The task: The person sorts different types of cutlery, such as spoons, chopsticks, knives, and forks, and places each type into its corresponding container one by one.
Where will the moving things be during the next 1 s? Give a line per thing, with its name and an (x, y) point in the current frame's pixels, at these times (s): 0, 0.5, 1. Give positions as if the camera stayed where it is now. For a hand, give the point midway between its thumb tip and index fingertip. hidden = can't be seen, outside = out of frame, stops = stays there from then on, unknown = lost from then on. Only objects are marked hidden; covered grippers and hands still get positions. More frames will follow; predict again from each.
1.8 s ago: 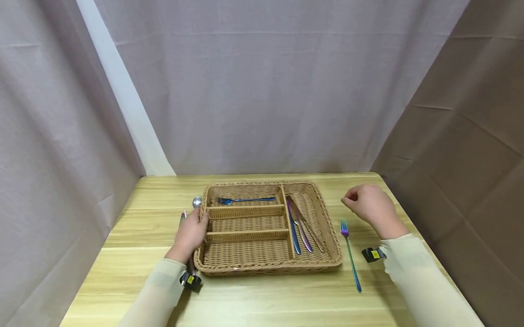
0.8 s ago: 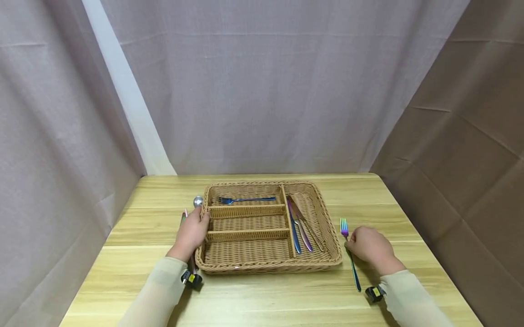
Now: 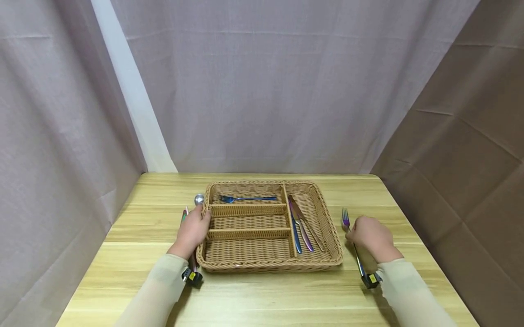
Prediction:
iridescent metal fork: (354, 243) (355, 221) (330, 182)
right hand: (362, 237) (365, 213) (340, 177)

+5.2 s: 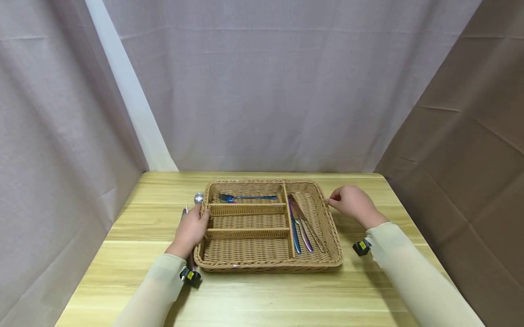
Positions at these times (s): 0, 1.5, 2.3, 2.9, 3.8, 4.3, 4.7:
pink metal chopstick: hidden hidden hidden (185, 247) (185, 245) (185, 244) (185, 228)
left hand: (216, 205) (216, 206) (216, 204) (200, 215) (198, 242) (196, 239) (196, 231)

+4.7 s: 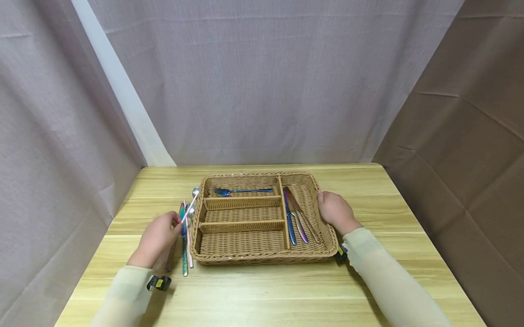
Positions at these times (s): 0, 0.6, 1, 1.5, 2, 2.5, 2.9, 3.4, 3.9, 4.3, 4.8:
pink metal chopstick: (182, 223) (193, 212) (216, 201) (237, 203) (247, 204) (247, 206) stops
left hand: (193, 225) (204, 214) (223, 204) (244, 204) (254, 204) (254, 205) (250, 205) (245, 204) (236, 198) (215, 196) (199, 213)

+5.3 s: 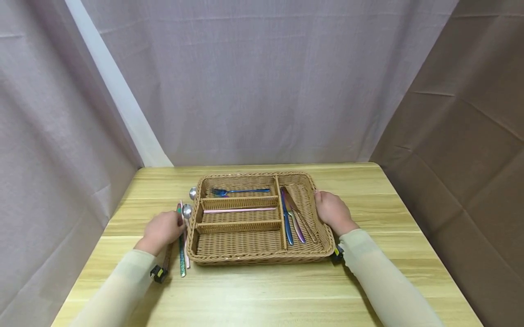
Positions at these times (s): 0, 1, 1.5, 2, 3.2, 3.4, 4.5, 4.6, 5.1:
pink metal chopstick: (184, 236) (183, 233) (177, 212) (194, 197) (244, 211) (243, 214) (240, 221) stops
left hand: (192, 227) (192, 228) (187, 211) (206, 196) (249, 211) (246, 212) (235, 203) (228, 200) (196, 215)

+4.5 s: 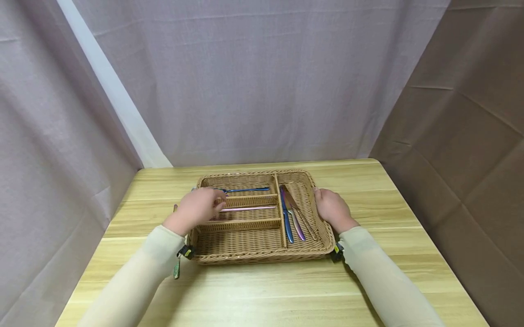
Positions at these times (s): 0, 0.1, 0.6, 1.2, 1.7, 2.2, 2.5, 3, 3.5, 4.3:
blue-green table knife: (177, 267) (177, 267) (177, 267) (177, 244) (182, 243) (182, 242) (178, 237) (175, 230) (181, 218) (249, 192)
left hand: (235, 202) (227, 199) (196, 215) (190, 238) (189, 244) (189, 243) (188, 240) (185, 232) (194, 213) (251, 194)

